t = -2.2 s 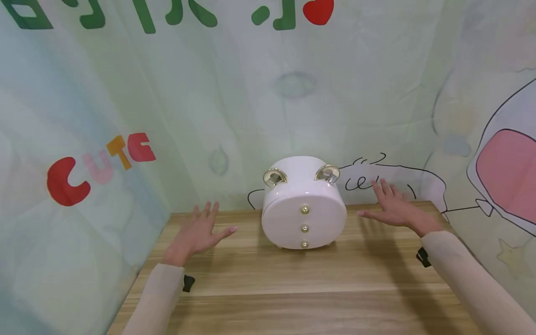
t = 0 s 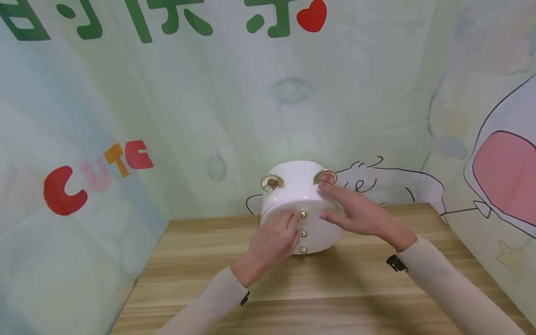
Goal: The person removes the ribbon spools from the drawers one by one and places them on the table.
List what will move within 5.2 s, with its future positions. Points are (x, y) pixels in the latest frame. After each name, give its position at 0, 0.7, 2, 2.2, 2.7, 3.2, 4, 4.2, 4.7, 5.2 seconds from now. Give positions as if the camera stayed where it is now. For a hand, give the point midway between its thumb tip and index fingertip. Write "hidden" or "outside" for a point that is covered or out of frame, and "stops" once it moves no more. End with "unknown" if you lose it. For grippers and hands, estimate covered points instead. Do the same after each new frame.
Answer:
white arched drawer with gold knob: (305, 211) (302, 210) (302, 210) (303, 213) (304, 223) (306, 232) (308, 241) stops
left hand: (290, 222) (293, 217) (296, 217) (296, 220) (298, 233) (301, 244) (302, 254) (303, 255) (308, 260) (304, 243)

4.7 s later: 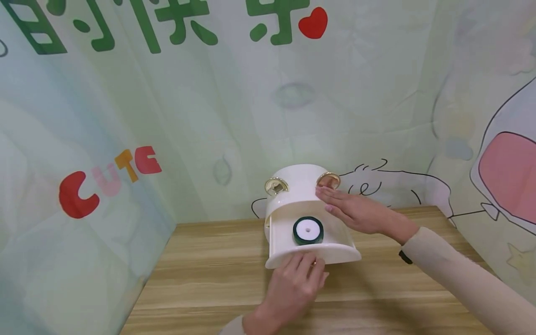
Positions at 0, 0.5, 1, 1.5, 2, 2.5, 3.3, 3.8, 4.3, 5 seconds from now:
dark green ribbon spool: (308, 231) (308, 231) (308, 231) (308, 231) (311, 231) (312, 232) (307, 230) (297, 224) (270, 219) (247, 222)
left hand: (312, 262) (307, 245) (300, 226) (304, 228) (308, 231) (308, 232) (304, 232) (296, 225) (270, 220) (247, 222)

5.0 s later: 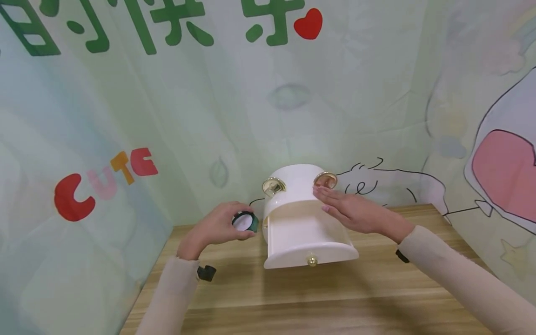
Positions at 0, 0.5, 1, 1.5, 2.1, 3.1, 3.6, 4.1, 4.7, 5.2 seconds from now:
dark green ribbon spool: (245, 222) (245, 234) (241, 239) (242, 242) stops
left hand: (245, 223) (244, 232) (239, 239) (239, 242) (241, 242) (242, 239) (244, 230) (251, 224) (271, 241) (299, 262)

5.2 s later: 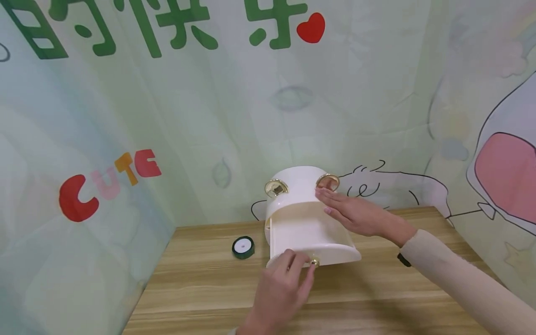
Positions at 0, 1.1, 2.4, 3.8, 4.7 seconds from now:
white arched drawer with gold knob: (312, 245) (312, 244) (308, 231) (307, 213) (306, 212)
left hand: (301, 263) (309, 262) (303, 243) (299, 222) (298, 218)

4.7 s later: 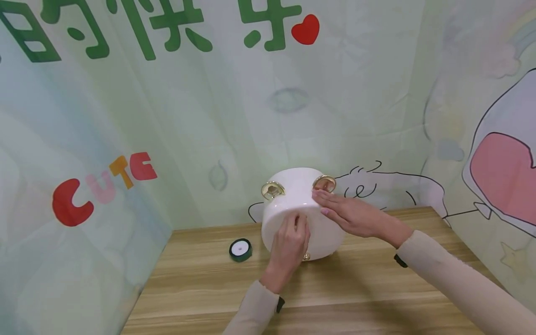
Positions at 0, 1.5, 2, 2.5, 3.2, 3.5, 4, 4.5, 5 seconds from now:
white rectangular drawer with gold knob: (314, 238) (304, 238) (304, 239) (304, 241) (305, 246) (306, 250) (308, 256) (310, 260) (310, 265)
left hand: (295, 219) (295, 234) (296, 234) (296, 237) (298, 250) (300, 257) (302, 268) (304, 278) (305, 286)

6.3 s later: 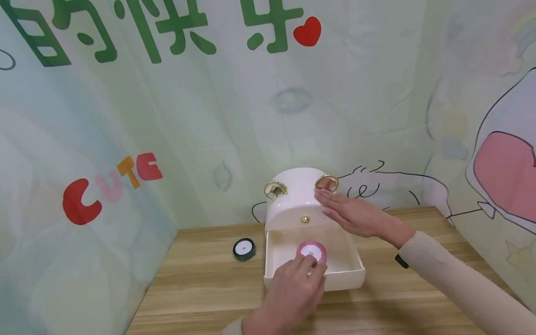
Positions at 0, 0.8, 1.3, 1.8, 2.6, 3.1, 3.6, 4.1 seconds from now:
pink ribbon spool: (311, 254) (311, 254) (315, 256) (315, 257) (315, 258) (320, 257) (309, 242) (276, 233)
left hand: (313, 270) (307, 246) (310, 257) (308, 258) (307, 259) (313, 260) (303, 245) (272, 236)

